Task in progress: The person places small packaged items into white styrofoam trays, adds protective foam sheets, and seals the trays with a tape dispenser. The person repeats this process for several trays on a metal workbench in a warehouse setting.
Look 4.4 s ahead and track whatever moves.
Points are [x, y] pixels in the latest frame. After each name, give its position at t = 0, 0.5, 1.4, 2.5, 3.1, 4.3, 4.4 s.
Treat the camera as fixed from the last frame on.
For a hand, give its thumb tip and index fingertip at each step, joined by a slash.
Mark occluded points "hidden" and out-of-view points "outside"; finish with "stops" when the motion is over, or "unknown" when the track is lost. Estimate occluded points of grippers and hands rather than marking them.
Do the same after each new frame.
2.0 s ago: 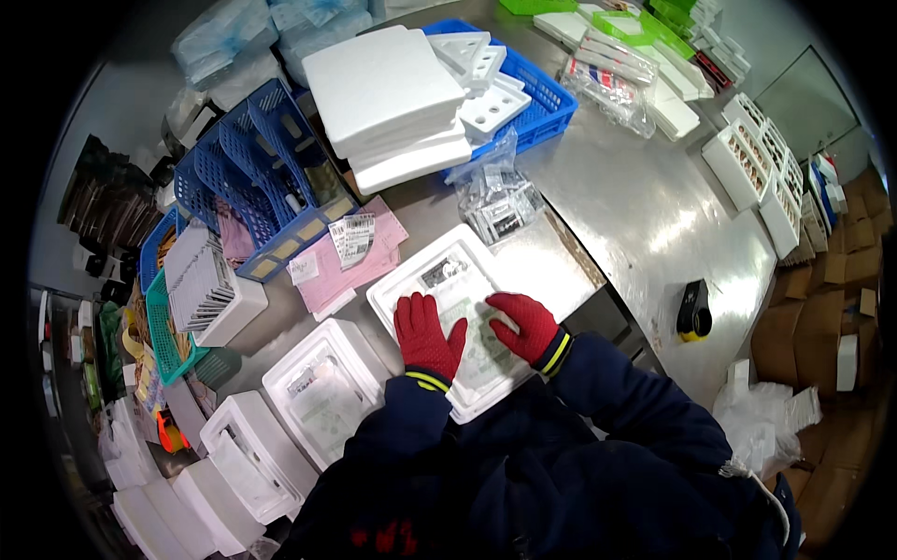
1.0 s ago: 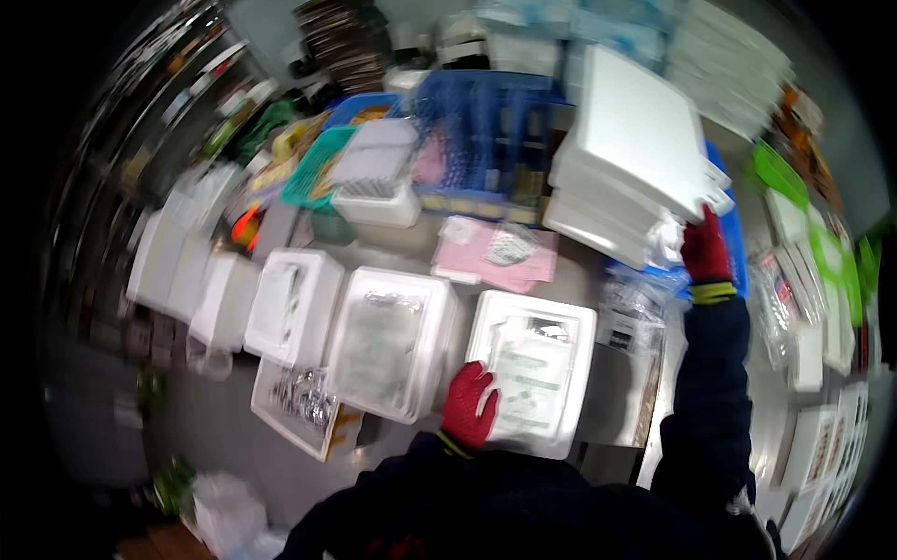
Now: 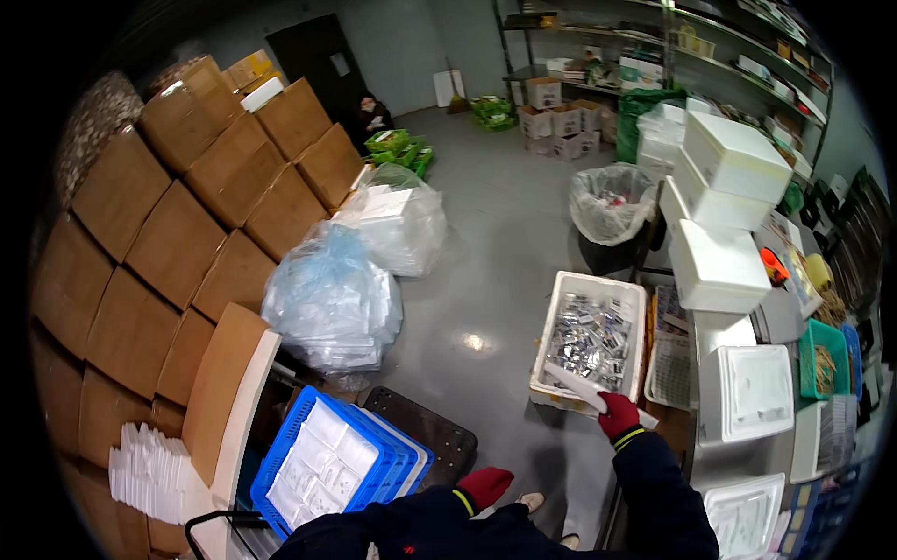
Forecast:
white styrofoam lid: [596, 395] [603, 413] [662, 469] outside stops
left hand: [507, 485]/[510, 477] [472, 518]/[475, 511] [621, 426]/[620, 418] outside outside outside outside
right hand: [604, 410]/[602, 391] [583, 428]/[583, 420] [650, 543]/[678, 533] outside outside outside outside

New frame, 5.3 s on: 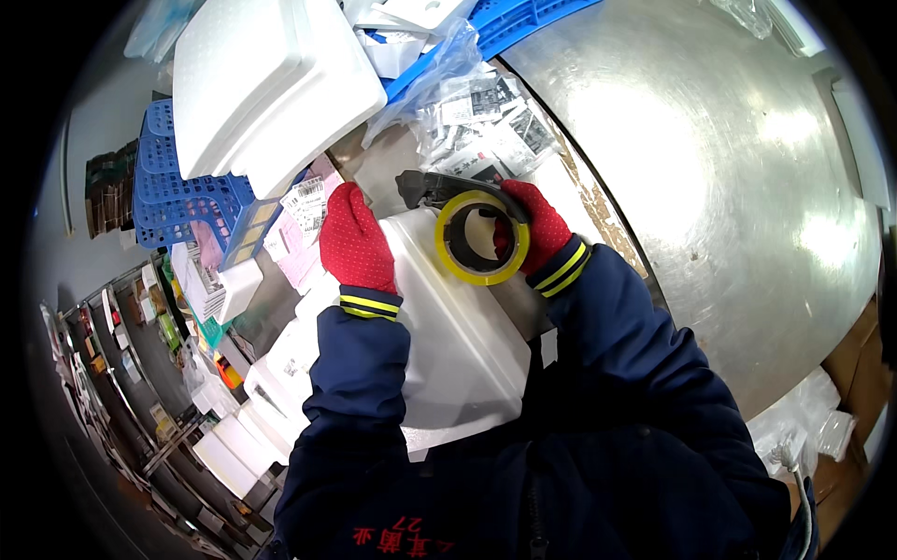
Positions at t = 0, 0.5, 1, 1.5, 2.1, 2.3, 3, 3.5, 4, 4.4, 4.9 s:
white styrofoam box: [442, 329] [442, 329] [446, 325] [445, 319] [438, 326] [435, 328] [403, 300] [457, 313] [466, 318] [463, 322] [466, 326]
white styrofoam lid: [413, 336] [413, 336] [415, 325] [412, 320] [425, 320] [427, 325] [390, 302] [431, 314] [433, 323] [437, 324] [456, 324]
black and yellow tape dispenser: [472, 227] [475, 252] [473, 234] [500, 274] [562, 426] [555, 428] [524, 399] [528, 237] [518, 241] [520, 241] [576, 409]
left hand: [359, 194]/[354, 185] [365, 193]/[360, 171] [442, 297]/[413, 274] [443, 299]/[414, 275] [437, 301]/[406, 277] [450, 305]/[437, 279] [307, 237]/[302, 224] [492, 271]/[455, 233] [489, 287]/[472, 266] [492, 306]/[483, 282] [489, 307]/[478, 283]
right hand: [505, 196]/[488, 194] [497, 239]/[488, 206] [500, 232]/[497, 191] [513, 279]/[519, 232] [582, 410]/[564, 405] [574, 417]/[559, 408] [562, 397]/[542, 382] [544, 250]/[550, 196] [536, 244]/[542, 199] [533, 253]/[542, 201] [594, 406]/[575, 386]

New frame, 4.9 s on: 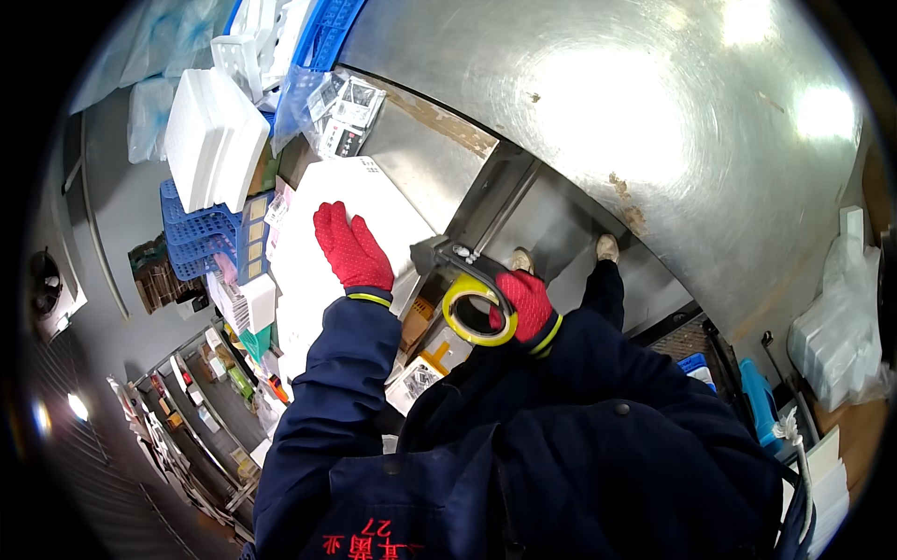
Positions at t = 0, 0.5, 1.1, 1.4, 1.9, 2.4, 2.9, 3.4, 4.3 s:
white styrofoam box: [357, 245] [357, 245] [367, 248] [385, 238] [369, 242] [366, 242] [365, 245] [362, 238] [355, 246]
black and yellow tape dispenser: [471, 294] [465, 316] [439, 281] [372, 165] [359, 174] [360, 178] [364, 176] [418, 205] [472, 271]
left hand: [358, 220]/[340, 204] [388, 224]/[388, 204] [289, 214]/[299, 207] [311, 242]/[293, 238] [330, 202]/[307, 199] [334, 208]/[322, 210] [350, 218]/[339, 219] [339, 221]/[329, 215] [348, 215]/[331, 209]
right hand: [498, 290]/[485, 280] [481, 314]/[474, 304] [469, 277]/[453, 274] [384, 167]/[372, 130] [365, 153]/[354, 138] [369, 156]/[358, 141] [368, 152]/[360, 138] [425, 208]/[417, 172] [498, 251]/[486, 267]

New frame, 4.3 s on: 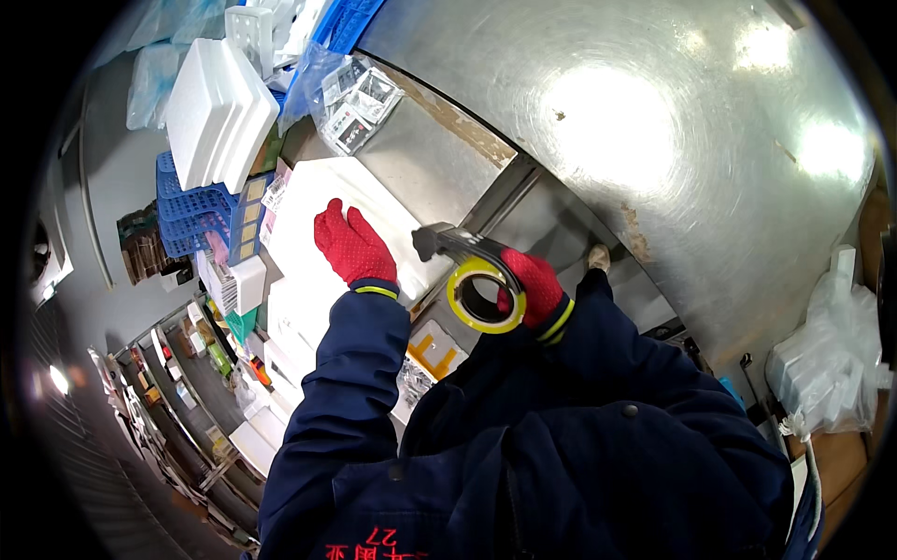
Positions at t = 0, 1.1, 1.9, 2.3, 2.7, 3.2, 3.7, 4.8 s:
white styrofoam box: [356, 241] [359, 258] [383, 216] [373, 231] [366, 242] [369, 246] [344, 248] [369, 261]
white styrofoam lid: [348, 238] [357, 256] [365, 218] [353, 230] [358, 234] [361, 238] [341, 251] [349, 265]
black and yellow tape dispenser: [478, 280] [460, 333] [398, 164] [387, 153] [491, 297] [455, 313] [672, 206] hidden
left hand: [355, 211]/[338, 202] [325, 149]/[331, 149] [313, 223]/[299, 216] [333, 147]/[317, 133] [334, 145]/[326, 125] [371, 138]/[374, 125] [435, 270]/[388, 224] [382, 345]/[384, 327]
right hand: [505, 263]/[491, 276] [499, 333]/[487, 320] [416, 142]/[409, 122] [404, 144]/[394, 110] [510, 299]/[504, 281] [448, 290]/[464, 280] [682, 194]/[713, 185] [361, 129]/[369, 137]

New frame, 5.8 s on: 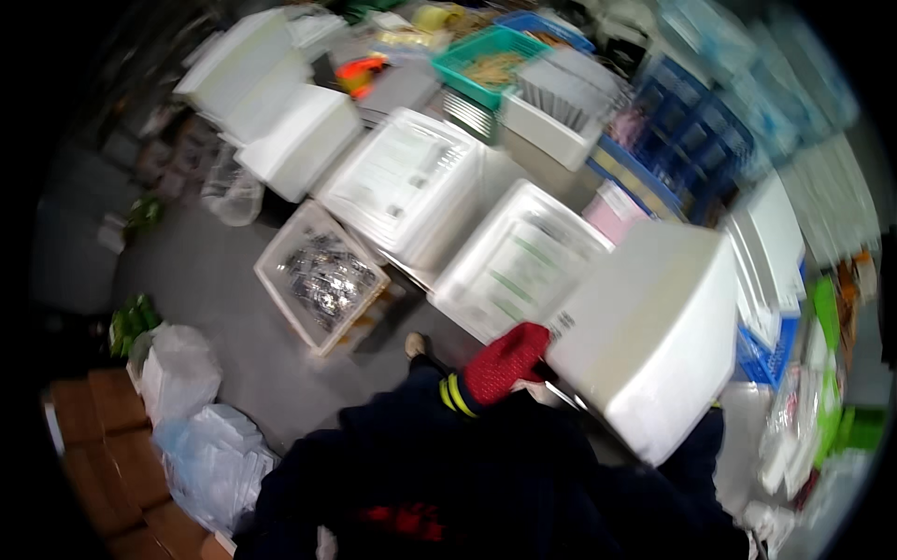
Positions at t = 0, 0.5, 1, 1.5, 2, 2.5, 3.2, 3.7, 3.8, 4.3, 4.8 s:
white styrofoam box: [631, 336] [352, 179] [292, 137] [302, 136] stops
white styrofoam box: [519, 263] [519, 263] [519, 263] [519, 263] [525, 282] [598, 340] stops
white styrofoam lid: [673, 350] [321, 161] [275, 118] [275, 105] stops
white styrofoam lid: [775, 238] [775, 238] [775, 238] [775, 238] [775, 238] [775, 238] [775, 238] [781, 242] [796, 258] [784, 416] [805, 404]
left hand: [540, 336]/[548, 329] [309, 249]/[324, 235] [278, 189]/[311, 180] [331, 239]/[340, 265] [476, 238]/[492, 246] [562, 291]/[572, 303] [538, 265]/[535, 255] [640, 276]/[640, 254] [633, 289]/[637, 266] [608, 296]/[611, 277] [590, 267]/[593, 247]
right hand: [720, 355]/[700, 338] [446, 53]/[411, 69] [327, 73]/[335, 59] [554, 136]/[557, 125] [554, 352]/[546, 346] [610, 406]/[601, 405] [767, 278]/[775, 299] [784, 290]/[778, 294] [805, 315]/[798, 313] [745, 456]/[755, 437] [770, 474]/[783, 473]

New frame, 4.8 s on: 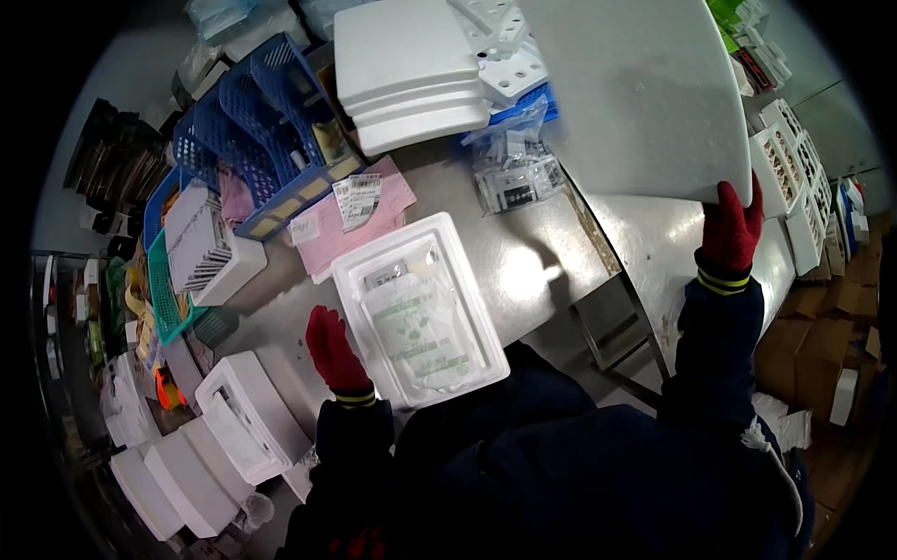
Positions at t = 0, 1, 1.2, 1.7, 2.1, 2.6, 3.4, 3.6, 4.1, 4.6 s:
white styrofoam lid: [645, 91] [404, 318] [405, 316] [414, 311] [403, 320] stops
black and yellow tape dispenser: [702, 311] [702, 311] [702, 311] [702, 311] [702, 311] [702, 310] [492, 236] [483, 232] [479, 272] [484, 274]
left hand: [333, 327]/[319, 310] [431, 209]/[434, 191] [427, 203]/[439, 183] [444, 181]/[436, 171] [419, 209]/[423, 195] [415, 207]/[415, 194] [420, 200]/[416, 195] [421, 195]/[416, 187] [423, 195]/[423, 181] [424, 205]/[423, 191]
right hand: [713, 187]/[727, 160] [480, 371]/[500, 339] [476, 364]/[493, 333] [484, 355]/[497, 328] [473, 352]/[486, 324] [676, 328]/[705, 325] [518, 220]/[504, 222] [511, 213]/[490, 214] [489, 285]/[488, 276] [492, 292]/[494, 280]

